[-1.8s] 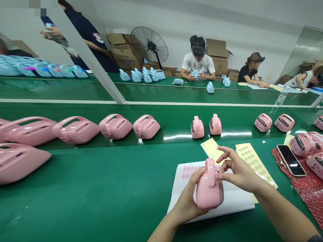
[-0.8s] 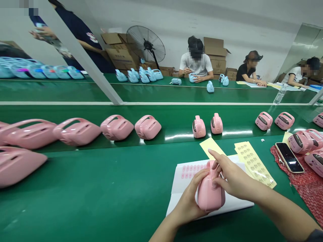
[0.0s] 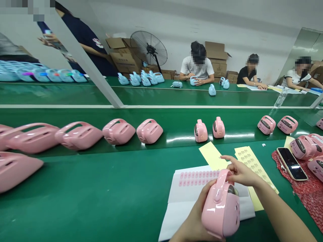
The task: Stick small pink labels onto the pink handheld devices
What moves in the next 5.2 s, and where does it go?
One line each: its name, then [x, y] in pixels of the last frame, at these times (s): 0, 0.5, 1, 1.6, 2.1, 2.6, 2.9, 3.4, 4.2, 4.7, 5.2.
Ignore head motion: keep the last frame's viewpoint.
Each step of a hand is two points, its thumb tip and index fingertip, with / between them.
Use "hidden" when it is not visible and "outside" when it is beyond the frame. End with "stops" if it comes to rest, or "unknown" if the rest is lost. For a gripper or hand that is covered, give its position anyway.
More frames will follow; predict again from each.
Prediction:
pink handheld device with handle: [221, 207] [244, 126] [247, 129] stops
pink handheld device with handle: [219, 128] [219, 128] [220, 126] [197, 185] [187, 179] [192, 179] [201, 178] [201, 178] [188, 177] [181, 176] [190, 179]
left hand: [223, 238]/[215, 180] [207, 190]/[211, 174] [205, 191]/[211, 178] [186, 212]/[191, 175] [175, 187]/[179, 167] [181, 174]/[191, 163] [197, 169]/[195, 158] [198, 167]/[193, 158] unknown
right hand: [224, 178]/[220, 155] [248, 127]/[253, 118] [220, 127]/[227, 118] [216, 161]/[217, 149] [220, 171]/[219, 173] [222, 158]/[226, 161] [210, 172]/[213, 172] [206, 172]/[208, 173] [217, 161]/[215, 160] [217, 182]/[211, 175] [202, 174]/[212, 158]

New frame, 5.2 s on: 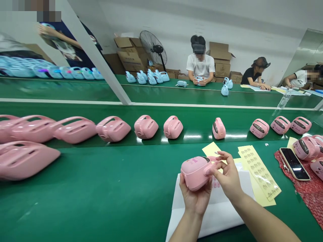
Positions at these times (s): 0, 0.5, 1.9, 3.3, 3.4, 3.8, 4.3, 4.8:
pink handheld device with handle: [198, 172] [199, 172] [191, 177] [211, 185] [211, 186] [212, 186] [211, 185] [214, 191]
left hand: [186, 172]/[197, 160] [186, 172]/[199, 159] [179, 181]/[192, 167] [211, 204]/[210, 168] [212, 202]/[211, 169] [212, 203]/[211, 169] [212, 201]/[208, 168] [212, 213]/[211, 177]
right hand: [209, 169]/[217, 154] [212, 166]/[222, 155] [213, 177]/[217, 159] [215, 173]/[216, 149] [214, 177]/[213, 153] [215, 179]/[212, 155] [215, 185]/[218, 167] [213, 169]/[219, 144]

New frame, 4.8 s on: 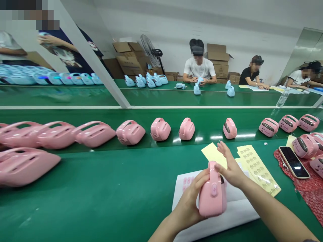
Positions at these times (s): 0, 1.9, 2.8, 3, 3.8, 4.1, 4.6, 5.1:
pink handheld device with handle: [212, 192] [222, 128] stops
pink handheld device with handle: [230, 128] [204, 182] [203, 176] [206, 176] [211, 174] stops
left hand: [212, 214]/[210, 178] [192, 195]/[201, 178] [191, 175]/[198, 166] [192, 171]/[200, 163] [206, 163]/[203, 157] stops
right hand: [212, 170]/[217, 145] [224, 163]/[223, 155] [231, 161]/[235, 163] [234, 156]/[237, 160] [214, 170]/[215, 171] [214, 168]/[215, 169] stops

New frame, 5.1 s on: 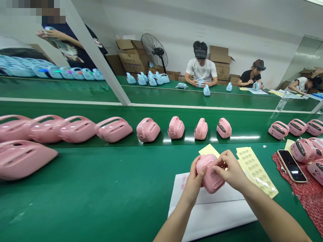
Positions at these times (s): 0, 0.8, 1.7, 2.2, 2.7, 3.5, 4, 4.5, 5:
pink handheld device with handle: [210, 173] [191, 178] [195, 174] [196, 174] [197, 175] [182, 181] [204, 188] stops
left hand: [205, 162]/[201, 156] [174, 175]/[183, 166] [181, 176]/[194, 162] [182, 177]/[197, 160] [185, 176]/[201, 160] [165, 186]/[184, 170] [208, 208]/[204, 170] stops
right hand: [213, 168]/[214, 169] [218, 182]/[211, 167] [208, 168]/[219, 156] [208, 168]/[218, 151] [210, 170]/[212, 152] [212, 182]/[207, 171] [213, 178]/[211, 152] [212, 183]/[208, 155] [210, 180]/[210, 160]

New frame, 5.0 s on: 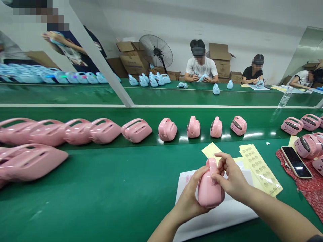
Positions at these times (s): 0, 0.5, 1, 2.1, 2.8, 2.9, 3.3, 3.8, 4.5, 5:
pink handheld device with handle: [210, 186] [212, 187] [212, 188] [203, 181] [203, 180] [202, 180] [199, 180] [194, 178] [191, 177] [195, 177]
left hand: [213, 204]/[209, 169] [215, 207]/[210, 169] [216, 209]/[209, 170] [186, 183]/[203, 169] [190, 178]/[205, 171] [188, 178]/[202, 172] [186, 178]/[203, 170] [178, 180]/[185, 167] [177, 177]/[186, 164] [181, 177]/[196, 164]
right hand: [214, 177]/[213, 157] [215, 179]/[214, 159] [215, 179]/[212, 159] [225, 168]/[228, 150] [218, 180]/[213, 165] [218, 179]/[212, 166] [212, 178]/[208, 166] [211, 178]/[207, 163] [212, 175]/[211, 153] [205, 174]/[210, 153]

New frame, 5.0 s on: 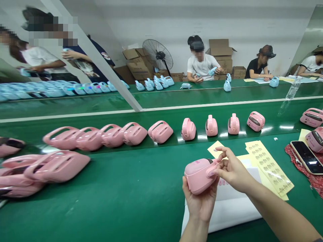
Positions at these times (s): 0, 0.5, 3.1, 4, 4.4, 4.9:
pink handheld device with handle: [201, 175] [201, 176] [283, 118] stops
pink handheld device with handle: [234, 124] [234, 124] [212, 189] [205, 175] [218, 173] [218, 172]
right hand: [210, 173]/[214, 151] [213, 173]/[214, 151] [231, 162]/[228, 150] [237, 159]/[240, 161] [224, 166]/[227, 167] [221, 168]/[223, 168]

